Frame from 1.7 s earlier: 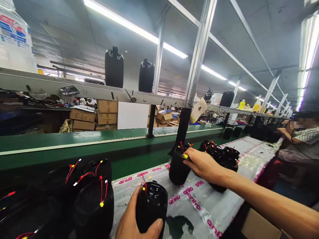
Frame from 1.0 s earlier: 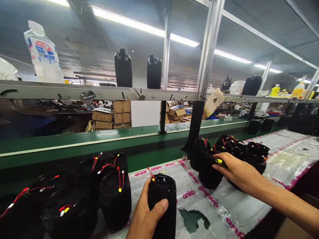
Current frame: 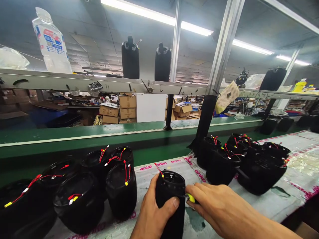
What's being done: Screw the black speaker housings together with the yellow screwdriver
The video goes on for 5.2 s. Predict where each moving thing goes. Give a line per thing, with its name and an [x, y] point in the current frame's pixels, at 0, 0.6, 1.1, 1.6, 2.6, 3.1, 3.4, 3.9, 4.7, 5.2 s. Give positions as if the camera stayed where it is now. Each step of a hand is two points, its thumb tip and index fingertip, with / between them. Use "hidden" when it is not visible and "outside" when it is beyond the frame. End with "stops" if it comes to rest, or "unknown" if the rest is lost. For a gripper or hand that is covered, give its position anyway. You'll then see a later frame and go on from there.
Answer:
yellow-handled tool: [191, 198] [194, 202] [191, 201] [190, 201] [193, 202] [192, 203] [193, 206] [194, 205] [193, 200] [195, 202]
right hand: [192, 199]/[190, 202] [200, 202]/[195, 205] [208, 207]/[196, 208] [202, 205]/[198, 207] [195, 207]/[197, 210] [197, 207]/[196, 211] [203, 210]/[197, 211] [210, 212]/[202, 214] [196, 202]/[194, 204] [197, 203]/[199, 210]

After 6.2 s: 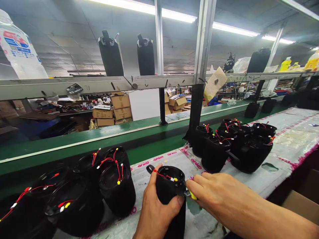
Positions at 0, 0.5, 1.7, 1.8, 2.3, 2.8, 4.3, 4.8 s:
black speaker housing with red wires: [171, 196] [173, 195] [163, 195] [164, 195] [167, 196] [167, 195] [166, 194] [164, 195]
yellow-handled tool: [192, 195] [195, 195] [192, 199] [193, 185] [188, 193] [185, 194] [180, 193] [190, 190]
left hand: [179, 193]/[163, 166] [179, 194]/[162, 168] [163, 180]/[152, 165] [164, 182]/[150, 165] [168, 185]/[153, 164] [171, 185]/[154, 166] [170, 185]/[150, 169] [163, 178]/[147, 165]
right hand: [202, 195]/[197, 199] [208, 196]/[197, 197] [190, 193]/[190, 199] [188, 188]/[189, 194] [190, 196]/[190, 201] [189, 197]/[187, 202] [187, 198]/[185, 200] [189, 191]/[185, 191]

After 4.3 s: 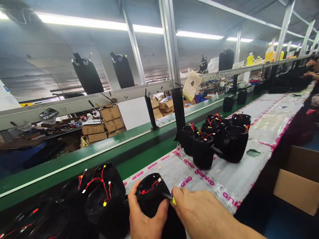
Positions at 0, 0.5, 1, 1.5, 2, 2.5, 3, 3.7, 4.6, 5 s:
black speaker housing with red wires: [159, 204] [157, 206] [158, 205] [159, 206] [160, 205] [159, 205] [156, 207] [167, 205] stops
yellow-handled tool: [173, 200] [180, 195] [173, 198] [173, 198] [176, 199] [172, 196] [180, 197] [184, 192] [187, 195] [187, 198]
left hand: [160, 195]/[141, 181] [153, 188]/[138, 177] [154, 190]/[142, 177] [155, 191]/[142, 178] [163, 197]/[143, 179] [160, 193]/[141, 179] [152, 189]/[139, 177] [169, 193]/[155, 175] [171, 198]/[156, 177] [170, 201]/[155, 179]
right hand: [180, 204]/[178, 206] [178, 196]/[175, 198] [174, 197]/[174, 203] [174, 198]/[174, 205] [178, 196]/[177, 204] [180, 199]/[177, 204] [176, 199]/[173, 197] [193, 190]/[185, 195] [197, 190]/[188, 196] [199, 194]/[189, 198]

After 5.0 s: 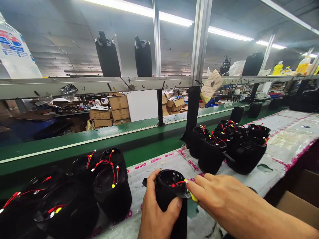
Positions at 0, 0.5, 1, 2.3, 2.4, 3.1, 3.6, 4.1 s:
yellow-handled tool: [192, 197] [191, 195] [197, 197] [186, 193] [187, 193] [189, 197] [193, 186] [191, 190]
left hand: [175, 196]/[160, 171] [175, 194]/[159, 172] [167, 186]/[155, 171] [172, 190]/[158, 172] [172, 191]/[158, 171] [173, 196]/[159, 173] [170, 193]/[157, 172] [160, 184]/[154, 170]
right hand: [205, 195]/[195, 197] [211, 201]/[194, 198] [196, 192]/[190, 195] [193, 193]/[188, 197] [194, 193]/[189, 197] [203, 198]/[191, 196] [189, 190]/[190, 194] [192, 193]/[190, 194]

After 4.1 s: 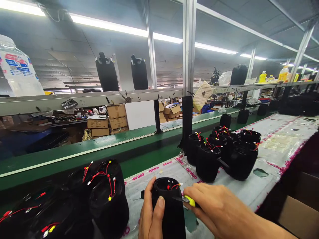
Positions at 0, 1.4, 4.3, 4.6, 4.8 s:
black speaker housing with red wires: [168, 206] [168, 207] [161, 211] [162, 211] [161, 209]
yellow-handled tool: [189, 200] [186, 202] [198, 183] [179, 207] [175, 203]
left hand: [158, 195]/[153, 180] [169, 206]/[156, 181] [165, 201]/[158, 182] [162, 196]/[155, 185] [163, 196]/[154, 185]
right hand: [190, 203]/[188, 204] [197, 202]/[189, 204] [192, 187]/[190, 176] [180, 216]/[174, 212] [178, 207]/[174, 208]

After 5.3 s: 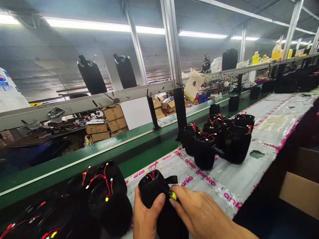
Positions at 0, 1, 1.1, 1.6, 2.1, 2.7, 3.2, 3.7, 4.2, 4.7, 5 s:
yellow-handled tool: [173, 195] [172, 194] [176, 200] [174, 198] [174, 200] [175, 200] [175, 200] [174, 201] [174, 202] [175, 201] [176, 202]
left hand: [162, 190]/[151, 182] [163, 191]/[149, 181] [164, 192]/[149, 182] [161, 193]/[150, 179] [162, 193]/[148, 179] stops
right hand: [175, 199]/[172, 199] [178, 199]/[173, 202] [177, 199]/[172, 200] [175, 199]/[169, 199] [177, 200]/[175, 207] stops

